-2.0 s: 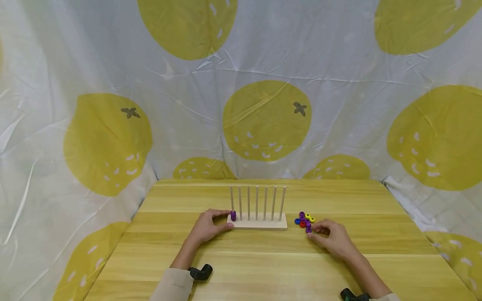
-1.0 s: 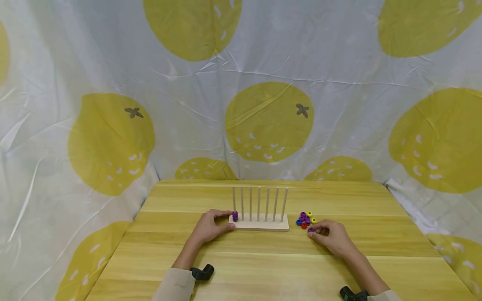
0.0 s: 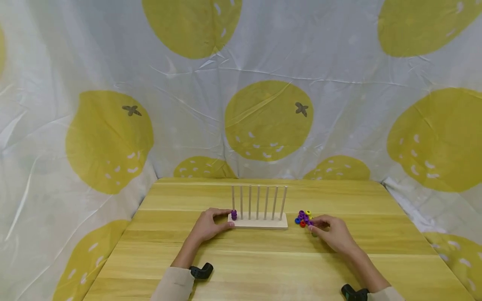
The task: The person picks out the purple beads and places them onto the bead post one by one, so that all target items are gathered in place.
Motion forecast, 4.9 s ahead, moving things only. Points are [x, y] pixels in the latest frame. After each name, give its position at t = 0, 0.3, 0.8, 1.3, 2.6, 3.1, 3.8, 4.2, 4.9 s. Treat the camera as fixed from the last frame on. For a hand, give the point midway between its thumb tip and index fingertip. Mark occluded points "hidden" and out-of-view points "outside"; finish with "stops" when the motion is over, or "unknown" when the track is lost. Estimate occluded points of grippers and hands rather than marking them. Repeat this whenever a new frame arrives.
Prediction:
purple bead: [310, 223] [311, 220] [311, 202] [301, 186] [251, 178] [238, 179] [233, 182] [233, 183] [234, 209]
right hand: [305, 226] [306, 223] [306, 207] [295, 191] [244, 182] [232, 183] [226, 187] stops

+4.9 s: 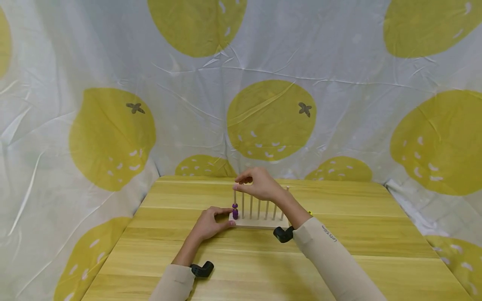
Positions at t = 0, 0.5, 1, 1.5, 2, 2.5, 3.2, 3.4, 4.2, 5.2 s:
right hand: [229, 186] [230, 185] [237, 185] [253, 181] [280, 183] [301, 198] [307, 217] [306, 220] [303, 224] [301, 225]

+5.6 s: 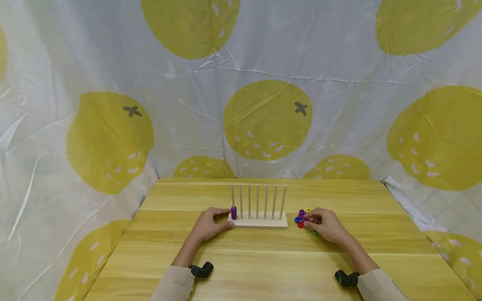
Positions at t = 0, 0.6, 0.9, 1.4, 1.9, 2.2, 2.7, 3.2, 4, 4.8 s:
purple bead: [305, 218] [306, 215] [307, 208] [306, 198] [301, 190] [296, 185] [282, 178] [264, 177] [239, 178] [233, 182]
right hand: [300, 223] [303, 217] [303, 211] [301, 201] [296, 193] [291, 188] [277, 182] [259, 180] [234, 183] [227, 186]

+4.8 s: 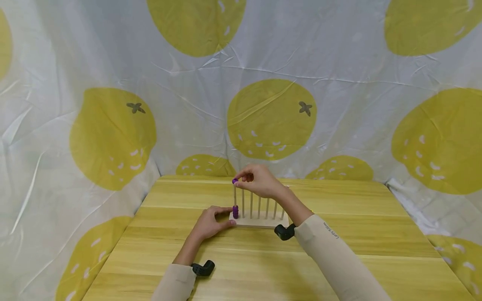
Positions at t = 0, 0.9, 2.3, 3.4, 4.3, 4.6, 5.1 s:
purple bead: [235, 181] [235, 204] stops
right hand: [229, 185] [229, 185] [274, 184] [310, 211] [305, 217] stops

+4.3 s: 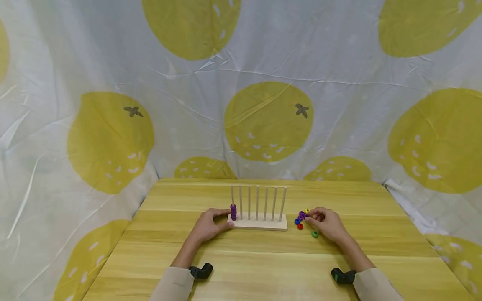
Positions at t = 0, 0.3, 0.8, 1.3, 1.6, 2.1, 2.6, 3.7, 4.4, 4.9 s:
purple bead: [307, 216] [306, 217] [306, 216] [306, 215] [307, 214] [309, 210] [308, 198] [292, 177] [265, 177] [247, 179]
right hand: [303, 218] [302, 219] [302, 218] [302, 218] [303, 217] [303, 213] [303, 201] [285, 181] [258, 180] [240, 181]

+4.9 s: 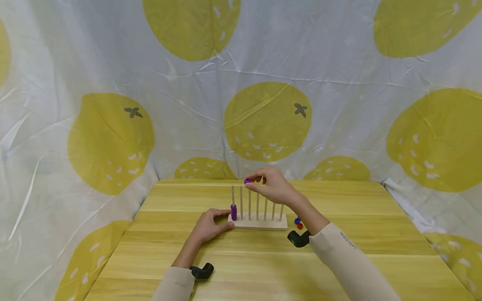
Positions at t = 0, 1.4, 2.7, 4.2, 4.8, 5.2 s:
purple bead: [247, 181] [233, 183] [234, 203] stops
right hand: [240, 185] [226, 187] [234, 180] [305, 195] [305, 210] [301, 213]

